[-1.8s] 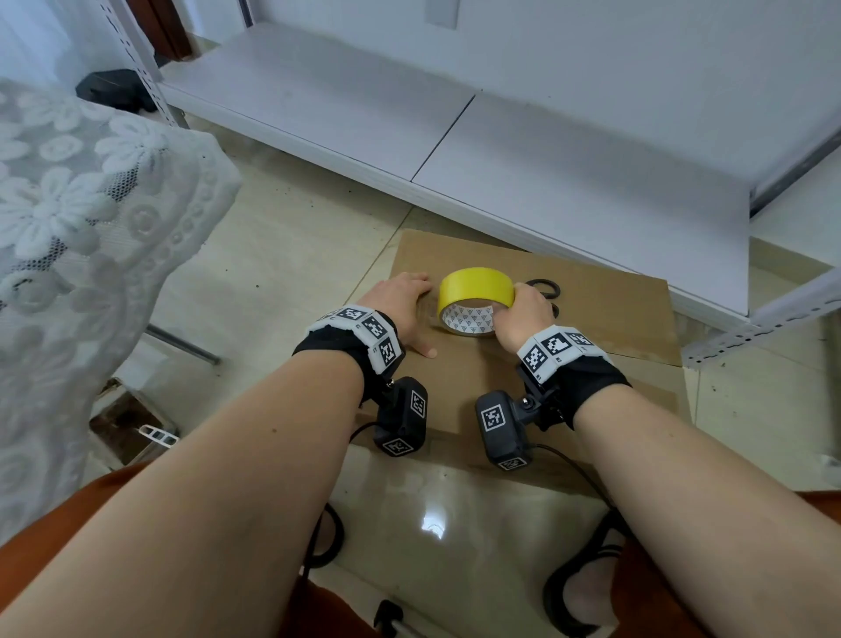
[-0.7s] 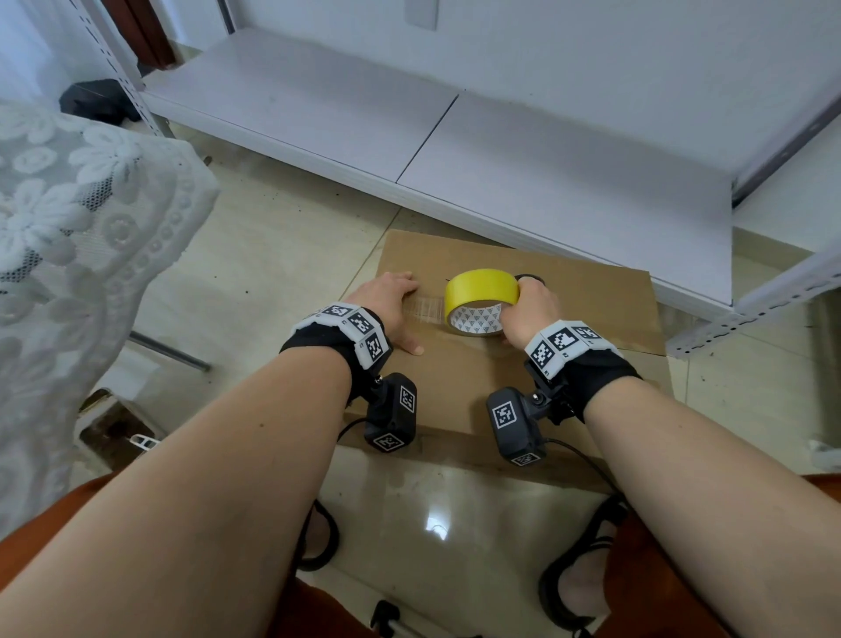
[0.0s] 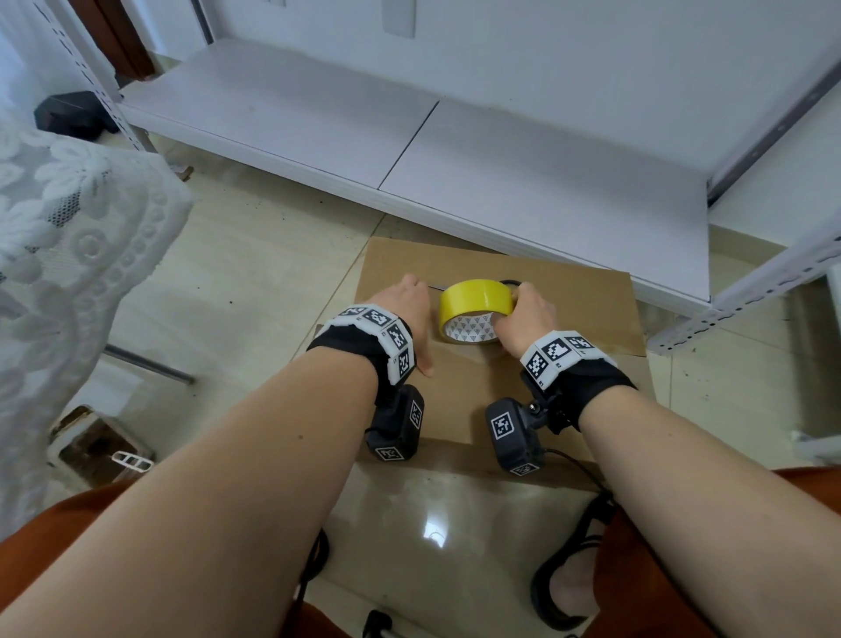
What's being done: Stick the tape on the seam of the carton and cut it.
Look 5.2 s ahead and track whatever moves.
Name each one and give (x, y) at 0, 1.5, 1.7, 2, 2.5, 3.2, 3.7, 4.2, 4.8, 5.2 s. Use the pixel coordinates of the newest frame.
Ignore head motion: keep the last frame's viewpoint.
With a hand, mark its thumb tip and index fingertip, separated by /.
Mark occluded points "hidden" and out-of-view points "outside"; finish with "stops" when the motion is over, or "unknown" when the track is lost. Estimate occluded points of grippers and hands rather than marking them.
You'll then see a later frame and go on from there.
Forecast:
yellow tape roll: (476, 312) (492, 311) (496, 312) (507, 315) (508, 317) (514, 317) (526, 316) (525, 317) (536, 315) (544, 318)
left hand: (431, 376)/(416, 308) (433, 378)/(426, 289) (434, 377)/(424, 288) (433, 379)/(434, 292) (467, 377)/(460, 304) (462, 375)/(462, 300) (463, 374)/(460, 299) (487, 381)/(473, 301) stops
right hand: (500, 312)/(508, 301) (525, 318)/(522, 306) (531, 315)/(531, 306) (544, 316)/(543, 307) (518, 321)/(536, 330) (543, 323)/(542, 320) (561, 323)/(559, 314) (533, 320)/(547, 328) (572, 319)/(573, 316) (582, 326)/(581, 314)

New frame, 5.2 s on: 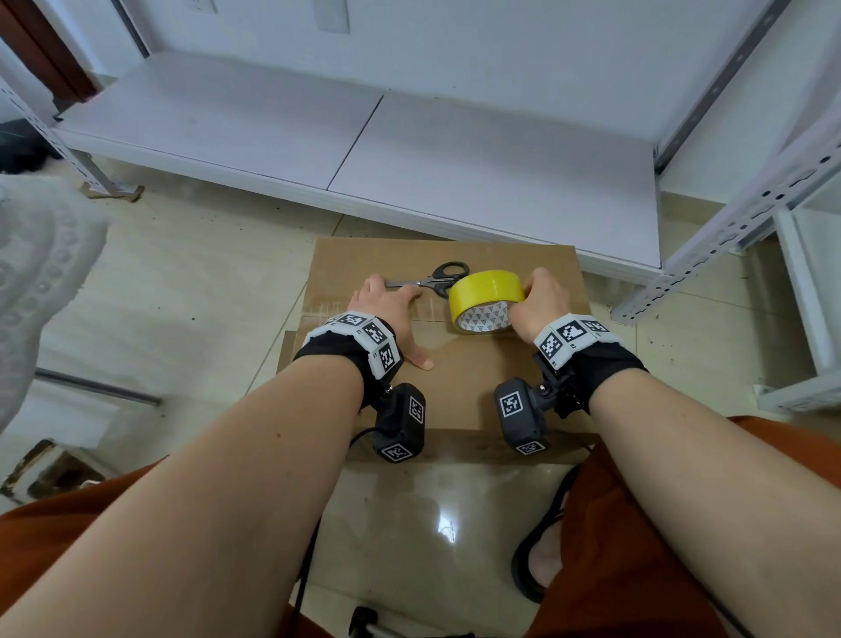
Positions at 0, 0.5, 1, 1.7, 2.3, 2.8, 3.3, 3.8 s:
yellow tape roll: (486, 301) (486, 302) (495, 301) (506, 304) (507, 304) (516, 303) (528, 305) (529, 306)
left hand: (434, 369)/(417, 291) (434, 370)/(426, 292) (433, 368)/(424, 288) (435, 373)/(424, 302) (467, 368)/(449, 300) (465, 367)/(447, 299) (465, 369)/(447, 301) (494, 364)/(468, 314)
right hand: (522, 305)/(522, 294) (499, 302)/(507, 302) (522, 301)/(516, 298) (525, 304)/(526, 309) (519, 305)/(528, 320) (534, 307)/(539, 311) (563, 311)/(560, 305) (540, 308)/(552, 317)

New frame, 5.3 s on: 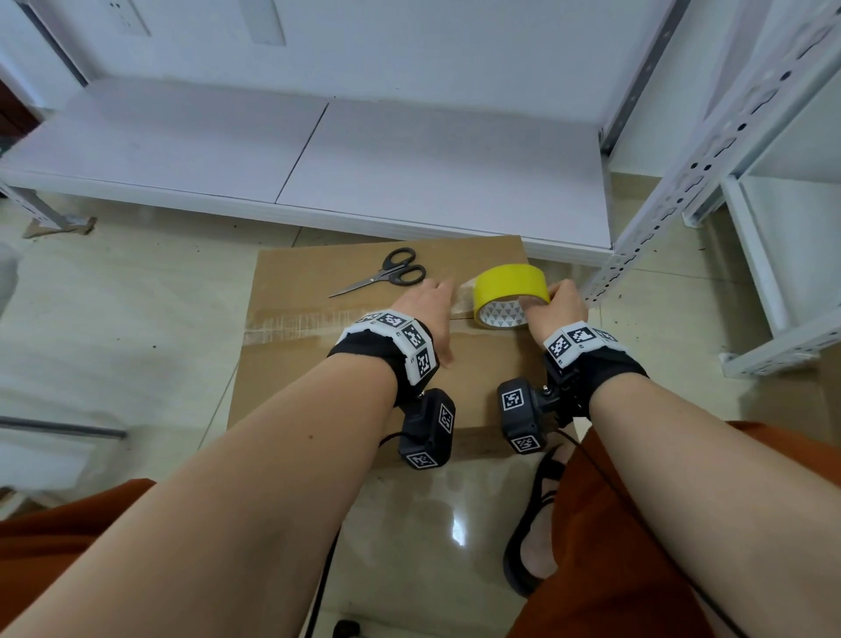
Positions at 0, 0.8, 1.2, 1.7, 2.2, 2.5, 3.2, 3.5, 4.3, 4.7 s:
yellow tape roll: (510, 296) (515, 296) (521, 297) (522, 297) (527, 295) (535, 294) (538, 294) (544, 294) (551, 291) (559, 293)
left hand: (453, 368)/(448, 292) (465, 371)/(443, 274) (463, 370)/(443, 277) (494, 373)/(471, 275) (491, 374)/(472, 273) (492, 375)/(471, 273) (491, 374)/(470, 276) (490, 375)/(470, 275) (526, 370)/(499, 267) (526, 373)/(494, 270)
right hand: (524, 299)/(539, 301) (543, 304)/(544, 292) (555, 301)/(547, 290) (536, 296)/(547, 300) (557, 296)/(558, 295) (565, 296)/(568, 294) (553, 293)/(559, 300) (565, 299)/(565, 301) (548, 297)/(554, 301) (566, 296)/(565, 292)

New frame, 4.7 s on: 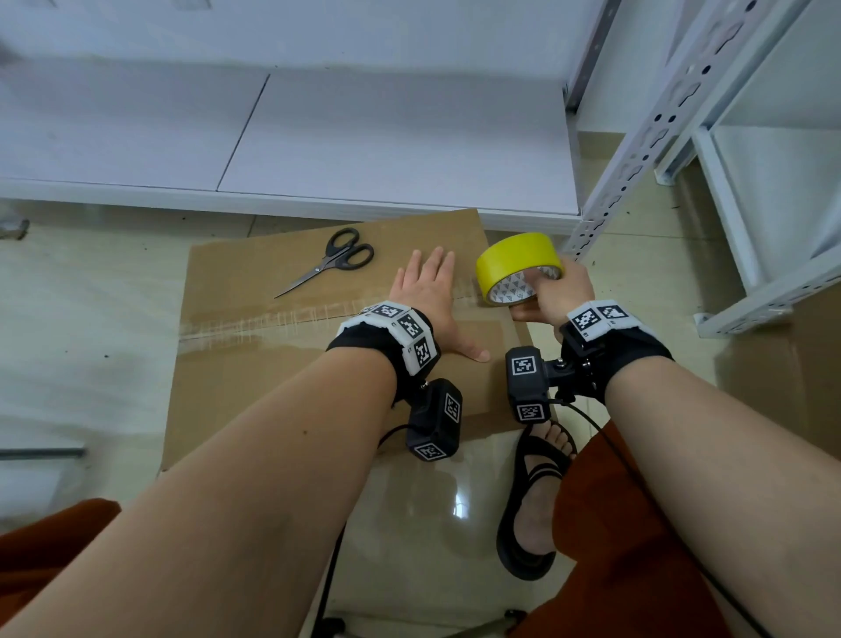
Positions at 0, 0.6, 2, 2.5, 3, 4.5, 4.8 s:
yellow tape roll: (519, 268) (528, 269) (539, 289) (541, 285) (528, 291) (539, 288) (548, 286)
left hand: (488, 359)/(449, 249) (487, 357)/(447, 250) (484, 358)/(450, 251) (509, 353)/(490, 281) (400, 356)/(364, 296) (503, 333)/(500, 272) (513, 331)/(504, 278)
right hand: (527, 272)/(526, 267) (518, 283)/(522, 285) (538, 292)/(547, 318) (544, 313)/(545, 303) (563, 275)/(588, 260) (522, 260)/(539, 271) (521, 278)/(538, 278)

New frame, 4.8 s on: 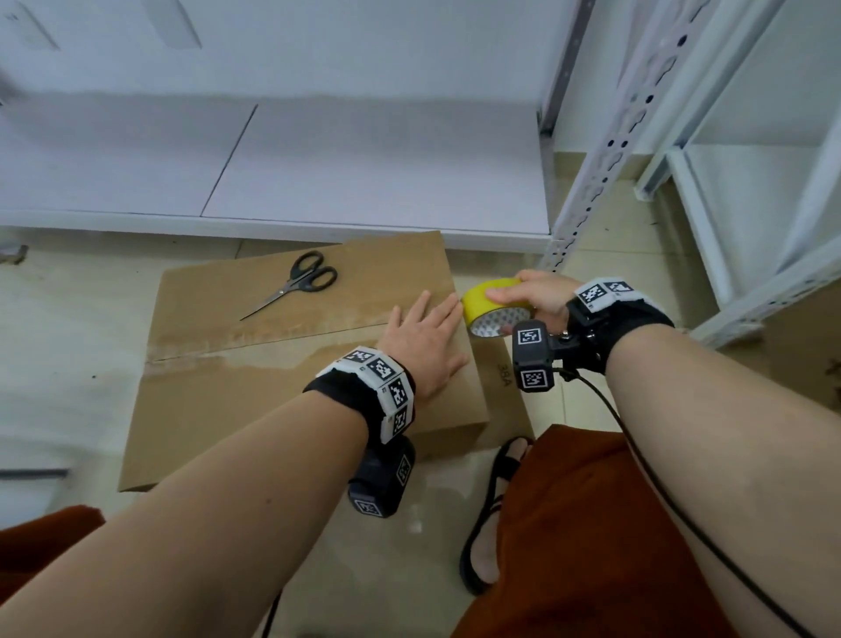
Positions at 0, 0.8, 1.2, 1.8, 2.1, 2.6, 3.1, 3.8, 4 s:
yellow tape roll: (495, 308) (500, 320) (484, 324) (486, 316) stops
black-handled scissors: (293, 284) (293, 284) (293, 284) (293, 284) (282, 273) (285, 270) (298, 276) (285, 284) (276, 284)
left hand: (469, 351)/(462, 299) (489, 340)/(464, 312) (486, 338)/(458, 319) (351, 347)/(353, 310) (319, 369)/(329, 325) (300, 371)/(297, 372) (292, 354)/(266, 359) (261, 333)/(255, 304) (267, 331)/(282, 284)
right hand: (476, 299)/(496, 299) (480, 300)/(503, 307) (470, 299)/(480, 305) (342, 270)/(334, 245) (320, 285)/(313, 273) (292, 298)/(294, 285) (326, 306)/(301, 273) (294, 318)/(296, 321) (289, 314)/(277, 315)

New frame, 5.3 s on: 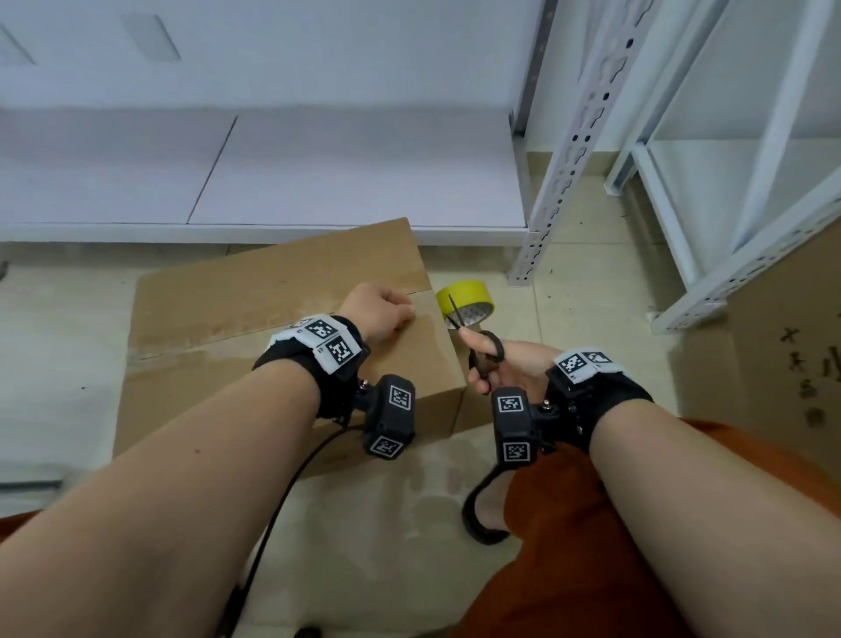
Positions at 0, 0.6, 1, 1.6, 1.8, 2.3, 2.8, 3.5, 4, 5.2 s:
yellow tape roll: (464, 304) (464, 304) (478, 300) (471, 283) (471, 280) (471, 277) (467, 251) (460, 209) (439, 209) (337, 256)
black-handled scissors: (469, 334) (465, 331) (468, 330) (455, 321) (453, 318) (449, 314) (453, 310) (463, 278) (455, 276) (434, 252)
left hand: (414, 308)/(413, 308) (467, 282)/(464, 261) (479, 309)/(460, 286) (459, 297)/(441, 280) (459, 294)/(440, 279) (461, 287)/(445, 272) (454, 259)/(442, 266) (445, 227)/(441, 236) (424, 235)/(422, 243) (345, 290)/(343, 288)
right hand: (455, 336)/(472, 380) (440, 320)/(453, 367) (435, 320)/(460, 356) (430, 319)/(454, 350) (429, 314)/(453, 350) (424, 306)/(450, 346) (431, 305)/(447, 345) (429, 301)/(442, 301) (430, 302)/(438, 301) (416, 293)/(422, 299)

